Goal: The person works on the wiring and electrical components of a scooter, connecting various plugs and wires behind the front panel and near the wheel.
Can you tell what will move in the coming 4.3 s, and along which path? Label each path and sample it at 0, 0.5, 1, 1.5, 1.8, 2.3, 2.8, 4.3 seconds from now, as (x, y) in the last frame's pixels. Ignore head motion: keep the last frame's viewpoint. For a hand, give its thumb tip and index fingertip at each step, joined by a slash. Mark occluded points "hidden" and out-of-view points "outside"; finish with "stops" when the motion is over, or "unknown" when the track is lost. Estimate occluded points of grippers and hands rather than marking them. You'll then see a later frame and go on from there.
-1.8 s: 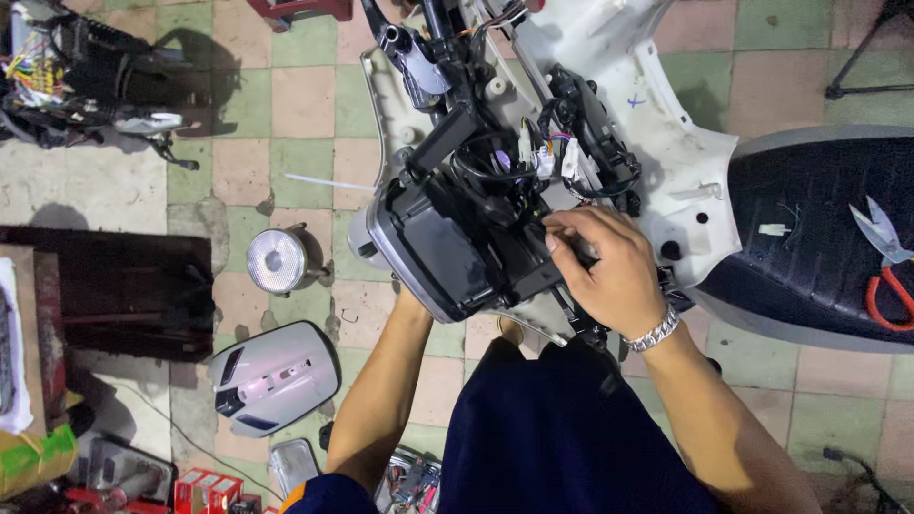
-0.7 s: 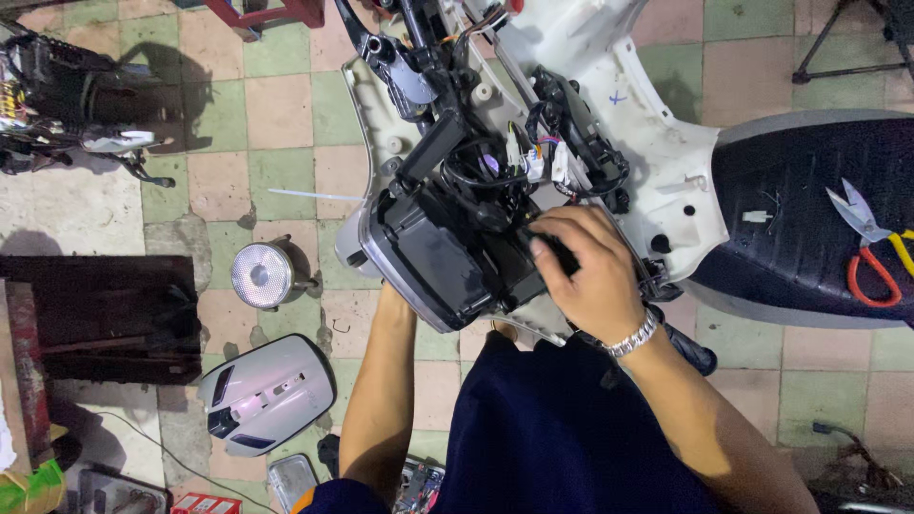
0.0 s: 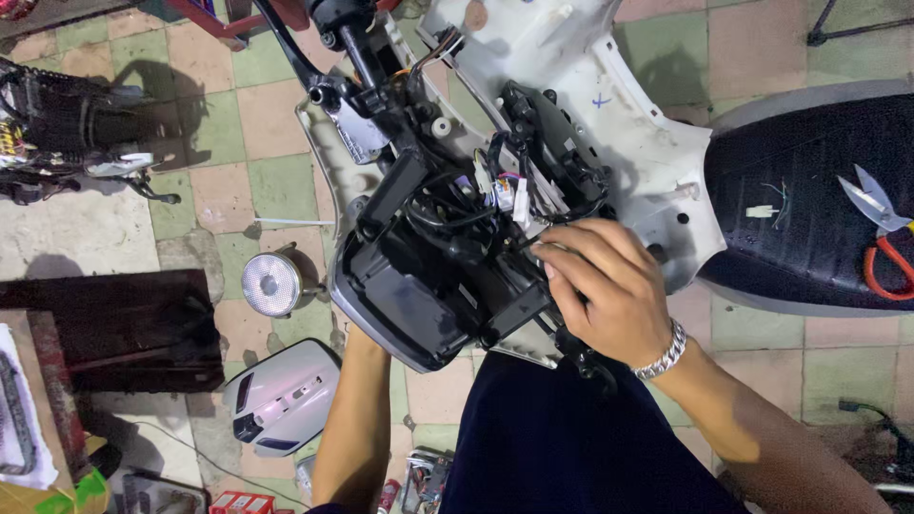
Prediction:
scooter handlebar with black headlight unit: (407, 297) (399, 293) (410, 296) (420, 281) (411, 297) stops
right hand: (549, 266)/(540, 250) (517, 247)/(516, 234) (513, 254)/(523, 231) (509, 242)/(507, 229) (537, 250)/(536, 236) (544, 208)/(517, 169) (535, 214)/(526, 200) (501, 229)/(503, 212)

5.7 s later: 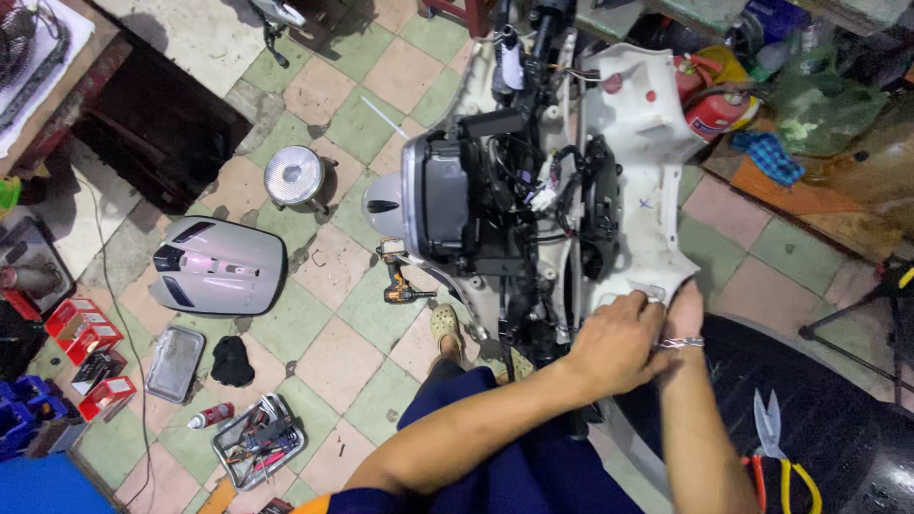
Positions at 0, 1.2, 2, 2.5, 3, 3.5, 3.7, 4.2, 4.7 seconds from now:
grey handlebar cover with digital display: (636, 186) (473, 186) (442, 217) stops
left hand: (676, 345)/(659, 308) (446, 332)/(450, 316) (291, 328)/(298, 322) (235, 236)/(245, 234) (210, 157)/(217, 158) (247, 92)/(258, 94) (253, 66)/(266, 66) (276, 79)/(288, 84) (287, 140)/(298, 144)
right hand: (687, 258)/(664, 245) (475, 329)/(529, 262) (307, 336)/(315, 324) (229, 231)/(248, 223) (195, 181)/(221, 185) (235, 102)/(260, 104) (247, 65)/(271, 67) (231, 98)/(253, 108) (232, 140)/(262, 152)

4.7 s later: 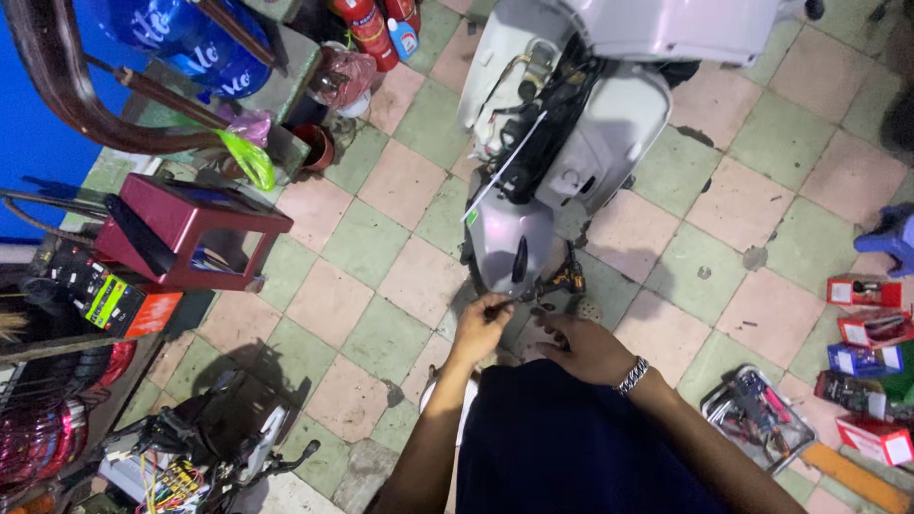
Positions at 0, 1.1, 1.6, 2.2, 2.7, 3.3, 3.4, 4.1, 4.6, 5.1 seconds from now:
red and yellow handled scissors: outside outside outside outside outside outside outside outside outside (747, 163)
left hand: (510, 309)/(510, 301) (620, 262)/(611, 254) (585, 272)/(578, 262) (525, 296)/(519, 286) (529, 283)/(523, 275) (607, 230)/(602, 222) (655, 213)/(650, 204) (825, 23)/(824, 31) (758, 100)/(742, 106) (591, 220)/(587, 221)
right hand: (541, 349)/(541, 323) (655, 274)/(645, 255) (605, 309)/(600, 286) (555, 332)/(552, 309) (564, 323)/(560, 301) (624, 280)/(622, 270) (657, 253)/(655, 244) outside outside (747, 172)/(754, 180)

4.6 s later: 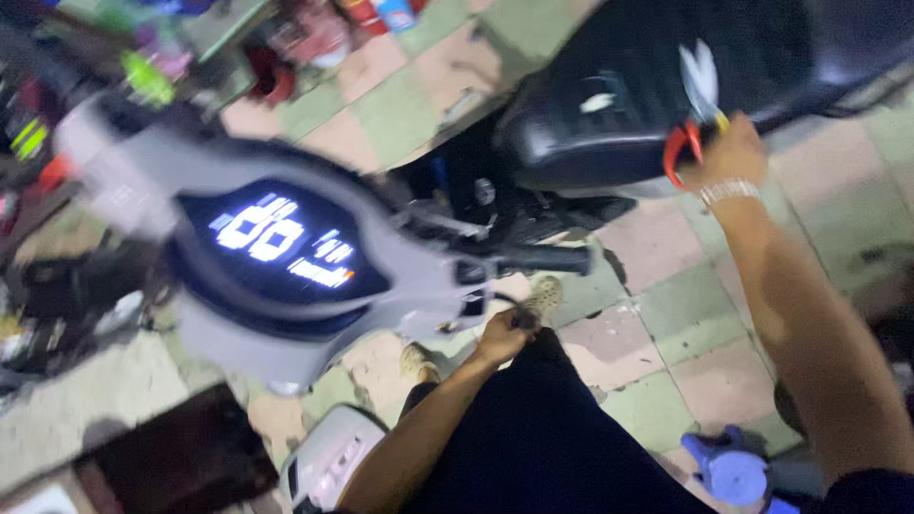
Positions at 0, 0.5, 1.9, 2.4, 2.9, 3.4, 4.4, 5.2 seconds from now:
red and yellow handled scissors: (707, 117) (473, 377) (303, 306) (314, 294) (361, 287) (364, 280) (427, 404) (663, 82)
white zip tie: (219, 287) (219, 287) (233, 282) (225, 290) (227, 284) (242, 281) hidden hidden
left hand: (533, 326)/(530, 318) (349, 336)/(354, 332) (302, 253)/(305, 248) (297, 262)/(296, 255) (295, 256)/(297, 251) (307, 253)/(308, 249) (375, 359)/(384, 345) (485, 319)/(483, 300)
right hand: (687, 161)/(727, 120) (492, 375)/(501, 382) (306, 304)/(328, 324) (311, 291)/(335, 311) (362, 300)/(382, 300) (361, 290)/(382, 296) (413, 419)/(430, 415) (660, 126)/(681, 85)

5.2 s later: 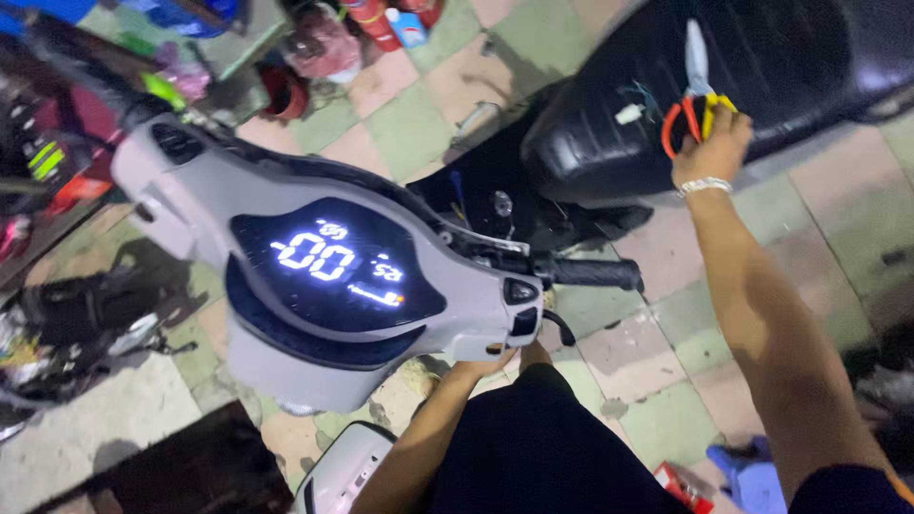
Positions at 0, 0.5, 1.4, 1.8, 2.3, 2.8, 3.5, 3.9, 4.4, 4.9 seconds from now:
grey handlebar cover with digital display: (321, 278) (329, 273) (458, 74) (451, 85) (442, 109) (442, 109) (442, 109) (442, 109) hidden hidden
thin black cable: hidden hidden hidden hidden hidden hidden (295, 295) (254, 338) (90, 378) (151, 263)
wire bundle with white connectors: hidden hidden (338, 249) (338, 249) (341, 236) (345, 228) (345, 228) hidden hidden hidden
left hand: (520, 339)/(517, 319) (370, 403)/(365, 408) (350, 313)/(328, 300) (298, 289)/(266, 267) (288, 377)/(278, 369) (346, 323)/(340, 314) (323, 308)/(320, 297) (257, 341)/(264, 344) (82, 380)/(101, 368) (150, 279)/(157, 272)
right hand: (697, 138)/(719, 96) (475, 380)/(454, 275) (586, 129)/(530, 132) (598, 135)/(561, 135) (369, 251)/(369, 227) (391, 251)/(396, 242) (367, 274)/(360, 248) (288, 409)/(286, 398) (255, 429)/(262, 414) (188, 333)/(204, 323)

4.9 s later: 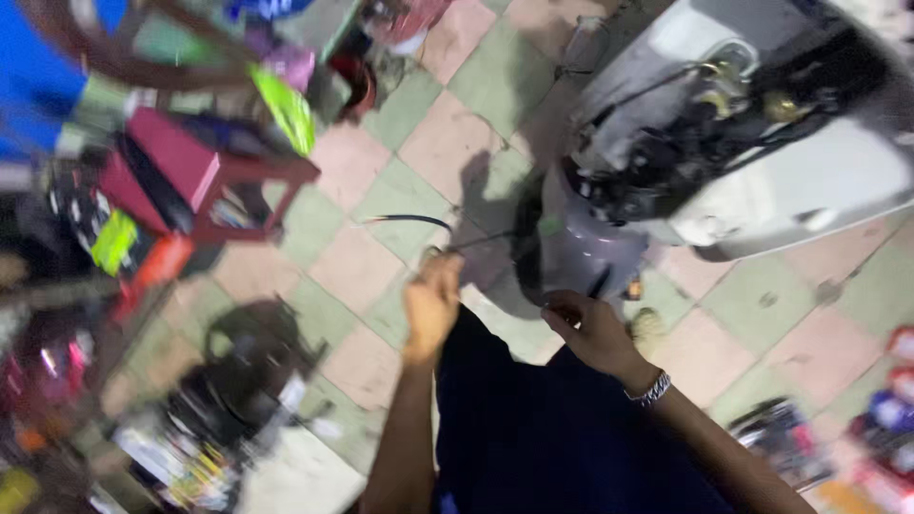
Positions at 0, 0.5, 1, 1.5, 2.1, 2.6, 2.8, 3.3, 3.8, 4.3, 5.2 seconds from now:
thin black cable: (448, 243) (449, 248) (433, 245) (482, 214) (493, 204) (493, 213) (499, 201) (516, 184) (524, 171) (520, 170) (534, 122)
left hand: (454, 264)/(459, 252) (456, 298)/(471, 286) (474, 243)/(478, 233) (502, 182)/(505, 181) (518, 170)/(521, 173) (537, 170)/(539, 175) (536, 171)/(540, 175) (558, 158)/(570, 157) (570, 170)/(583, 163) (591, 184)/(611, 168) (535, 107)/(546, 95)
right hand: (545, 310)/(545, 294) (488, 283)/(493, 276) (494, 261)/(491, 262) (501, 228)/(498, 226) (494, 217)/(494, 215) (496, 229)/(492, 224) (506, 212)/(502, 208) (547, 196)/(544, 191) (550, 188)/(547, 187) (557, 195)/(564, 193) (517, 163)/(533, 168)

